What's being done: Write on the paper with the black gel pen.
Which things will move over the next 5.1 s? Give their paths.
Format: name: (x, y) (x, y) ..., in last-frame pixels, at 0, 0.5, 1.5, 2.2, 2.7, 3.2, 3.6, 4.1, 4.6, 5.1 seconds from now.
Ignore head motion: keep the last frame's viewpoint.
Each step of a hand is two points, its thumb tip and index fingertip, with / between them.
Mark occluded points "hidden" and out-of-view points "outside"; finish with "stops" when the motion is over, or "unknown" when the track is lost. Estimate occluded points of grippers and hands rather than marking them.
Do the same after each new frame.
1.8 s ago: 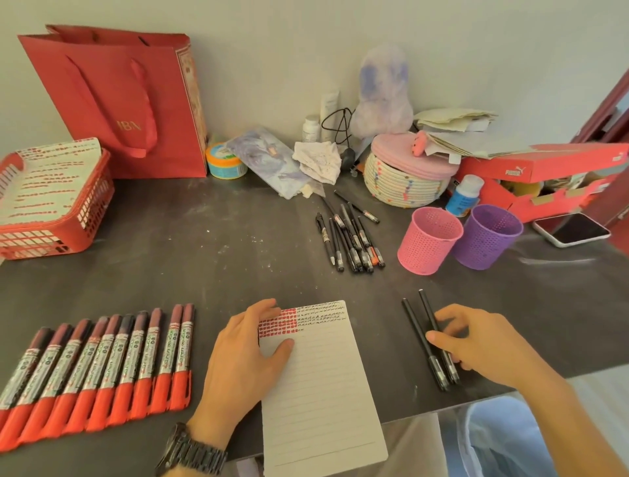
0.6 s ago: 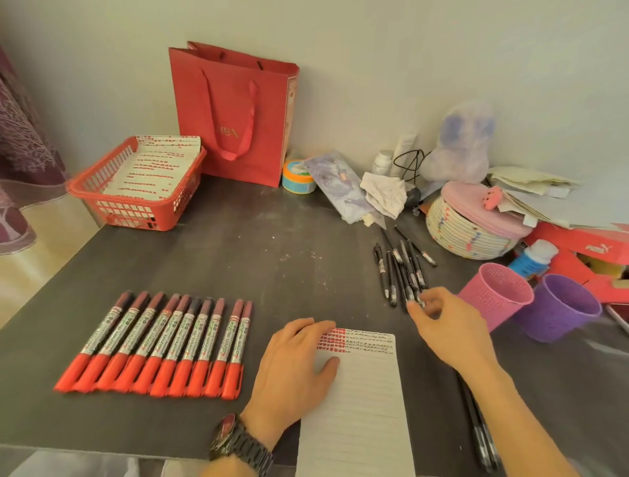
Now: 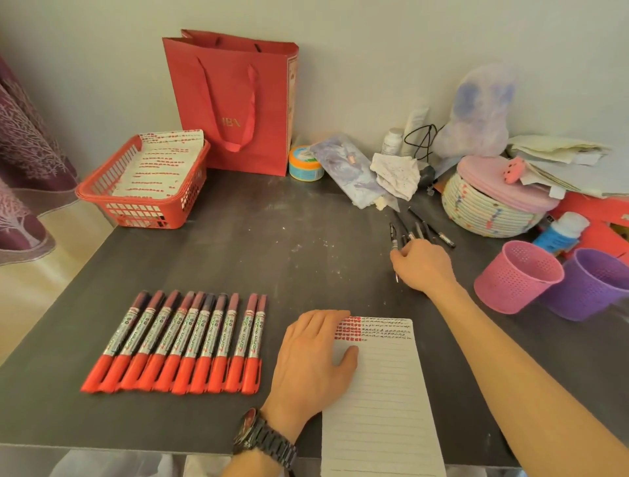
black retractable gel pen: (395, 248) (392, 323) (417, 346) (433, 319) (423, 319) (422, 320) (431, 323) (407, 322) (408, 324) (485, 308)
left hand: (356, 344)/(351, 310) (357, 338)/(362, 321) (372, 350)/(361, 319) (368, 347)/(360, 321) (367, 346)/(359, 321) (368, 346)/(359, 321) (378, 352)/(370, 324) (367, 341)/(361, 336) (366, 343)/(360, 337) (353, 352)/(349, 324)
right hand: (395, 249)/(399, 269) (404, 312)/(381, 311) (397, 308)/(375, 327) (396, 316)/(404, 330) (388, 317)/(398, 331) (386, 318)/(396, 332) (389, 303)/(402, 336) (477, 289)/(399, 311) (454, 287)/(412, 317) (483, 327)/(486, 295)

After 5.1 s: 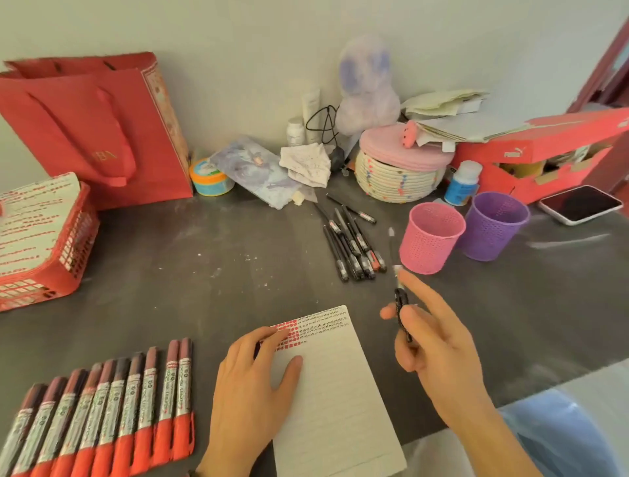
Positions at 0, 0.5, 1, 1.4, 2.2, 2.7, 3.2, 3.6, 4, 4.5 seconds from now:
black retractable gel pen: (399, 285) outside (539, 465) (540, 447) (553, 440) hidden hidden hidden hidden hidden
black capped gel pen: (335, 253) (335, 253) (335, 253) (335, 253) (335, 253) (335, 253) (333, 246) (327, 264) (323, 333) (322, 362)
clear and black pen cap: (342, 270) (342, 270) (342, 270) (342, 270) (342, 270) (342, 270) (331, 286) (321, 300) (287, 365) (280, 396)
left hand: (296, 364)/(286, 337) (454, 336)/(448, 305) (603, 374)/(606, 336) (593, 374)/(598, 335) (559, 352)/(559, 334) (291, 356)/(302, 337) (272, 362)/(279, 341) (278, 363)/(279, 337) (291, 370)/(289, 365) (297, 375)/(264, 416)
right hand: (402, 304)/(396, 272) outside outside (532, 466)/(527, 459) (569, 451)/(559, 433) (422, 317)/(413, 304) (328, 258)/(347, 255) (317, 284)/(325, 299) (299, 352)/(294, 346) (305, 364)/(297, 367)

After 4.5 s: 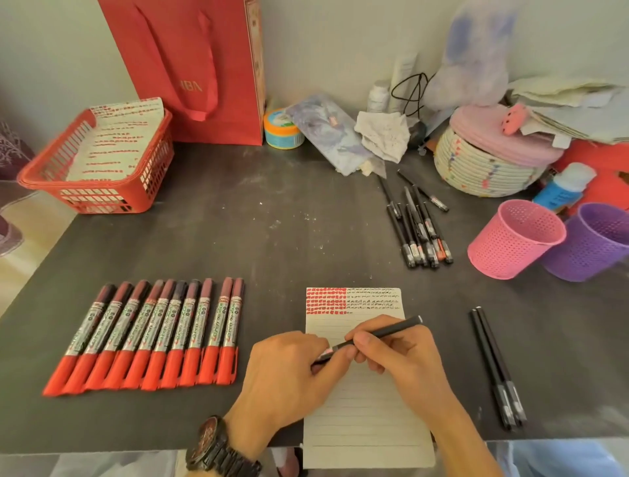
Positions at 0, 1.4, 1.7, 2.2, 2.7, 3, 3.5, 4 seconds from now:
black capped gel pen: (371, 336) (412, 300) (408, 300) (405, 300) (405, 301) (405, 301) (413, 298) (442, 311)
clear and black pen cap: (324, 357) (327, 318) (326, 317) (325, 319) (325, 318) (325, 318) (324, 316) (336, 285)
left hand: (346, 342)/(305, 371) (347, 344)/(334, 313) (347, 344)/(332, 317) (348, 344)/(334, 317) (349, 345)/(333, 314) (350, 344)/(334, 314) (352, 346)/(336, 310) (340, 295)/(335, 314)
right hand: (358, 333)/(347, 334) (377, 296)/(392, 314) (374, 297)/(389, 315) (372, 299)/(386, 315) (373, 297)/(383, 313) (374, 299)/(385, 313) (377, 290)/(388, 310) (424, 298)/(414, 301)

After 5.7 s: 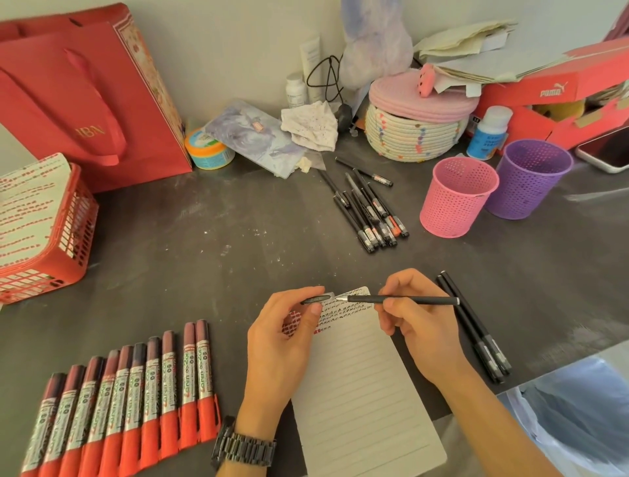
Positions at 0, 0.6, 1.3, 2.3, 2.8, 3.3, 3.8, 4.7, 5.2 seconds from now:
black capped gel pen: (398, 299) (381, 302) (367, 306) (485, 273) (501, 323) (499, 325) (490, 327) (484, 326) (481, 326)
black capped gel pen: (353, 223) (353, 223) (353, 223) (353, 223) (353, 223) (353, 223) (353, 223) (345, 230) (346, 324)
clear and black pen cap: (317, 299) (319, 302) (324, 306) (453, 308) (523, 363) (522, 362) (513, 364) (506, 360) (503, 358)
clear and black pen cap: (366, 241) (366, 241) (366, 241) (366, 241) (366, 241) (366, 241) (366, 241) (358, 254) (313, 349)
left hand: (316, 305)/(321, 287) (319, 305)/(325, 288) (321, 309)/(326, 290) (331, 321)/(328, 295) (333, 321)/(334, 300) (324, 343)/(328, 322) (318, 351)/(308, 318) (312, 352)/(300, 312) (323, 348)/(312, 324)
right hand: (382, 302)/(382, 297) (374, 303)/(371, 297) (358, 310)/(356, 300) (459, 272)/(453, 284) (487, 326)/(489, 306) (475, 323)/(485, 308) (473, 311)/(488, 310) (342, 223)/(359, 237) (340, 332)/(331, 327)

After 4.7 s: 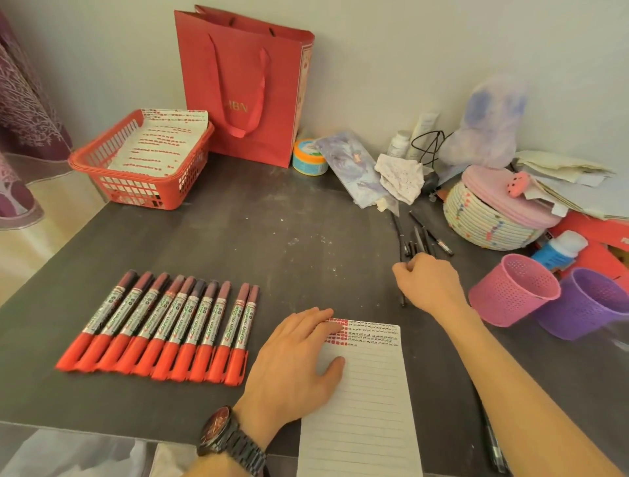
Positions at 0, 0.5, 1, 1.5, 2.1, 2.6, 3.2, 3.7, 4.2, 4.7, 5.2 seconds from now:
black capped gel pen: (402, 272) (385, 346) (382, 350) (380, 356) (417, 327) (410, 330) (406, 331) (405, 331) (405, 331) (425, 329) (409, 326)
clear and black pen cap: (403, 298) (344, 354) (340, 350) (328, 364) (327, 337) (323, 340) (323, 336) (322, 336) (323, 336) (324, 333) (324, 323)
left hand: (344, 356)/(343, 319) (357, 356)/(352, 334) (350, 351)/(350, 340) (364, 360)/(316, 375) (346, 362)/(331, 340) (346, 360)/(331, 325) (345, 359)/(331, 326) (345, 361)/(331, 329) (344, 360)/(332, 331) (333, 334)/(337, 334) (330, 335)/(335, 305)
right hand: (403, 265)/(412, 284) (377, 350)/(372, 342) (376, 341)/(366, 335) (378, 344)/(368, 347) (384, 304)/(385, 318) (379, 317)/(385, 338) (377, 317)/(381, 338) (378, 317)/(382, 336) (379, 317)/(383, 339) (412, 310)/(395, 318) (397, 318)/(392, 320)

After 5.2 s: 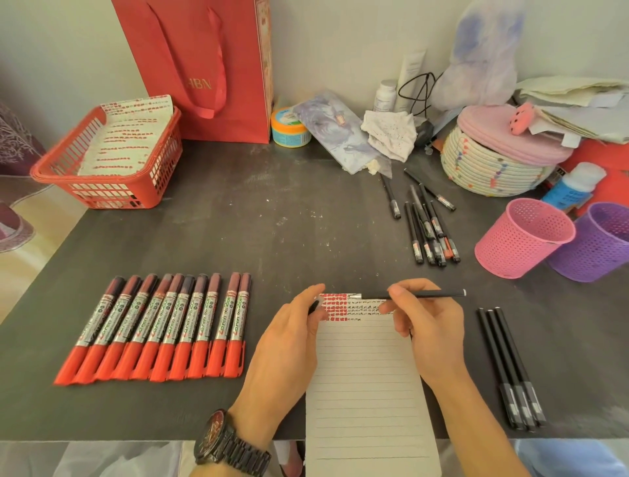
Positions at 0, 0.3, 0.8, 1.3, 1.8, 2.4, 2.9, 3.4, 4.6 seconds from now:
black capped gel pen: (408, 294) (402, 298) (396, 302) (600, 335) (575, 367) (548, 371) (545, 374) hidden (534, 364)
black capped gel pen: (390, 197) (390, 197) (390, 197) (390, 197) (390, 197) (390, 197) (390, 197) (390, 197) (390, 297)
clear and black pen cap: (316, 303) (321, 307) (350, 306) (532, 348) (579, 411) (561, 411) (560, 415) hidden (548, 403)
left hand: (324, 315)/(327, 283) (327, 316)/(332, 298) (342, 310)/(345, 292) (383, 332)/(392, 288) (338, 338)/(340, 303) (337, 336)/(339, 303) (339, 338)/(341, 313) (338, 328)/(345, 306) (354, 330)/(346, 295)
right hand: (394, 287)/(389, 290) (390, 292)/(380, 293) (377, 293)/(367, 293) (507, 322)/(494, 319) (530, 368)/(546, 350) (531, 362)/(531, 353) (526, 365)/(532, 357) (404, 232)/(403, 222) (375, 307)/(374, 297)

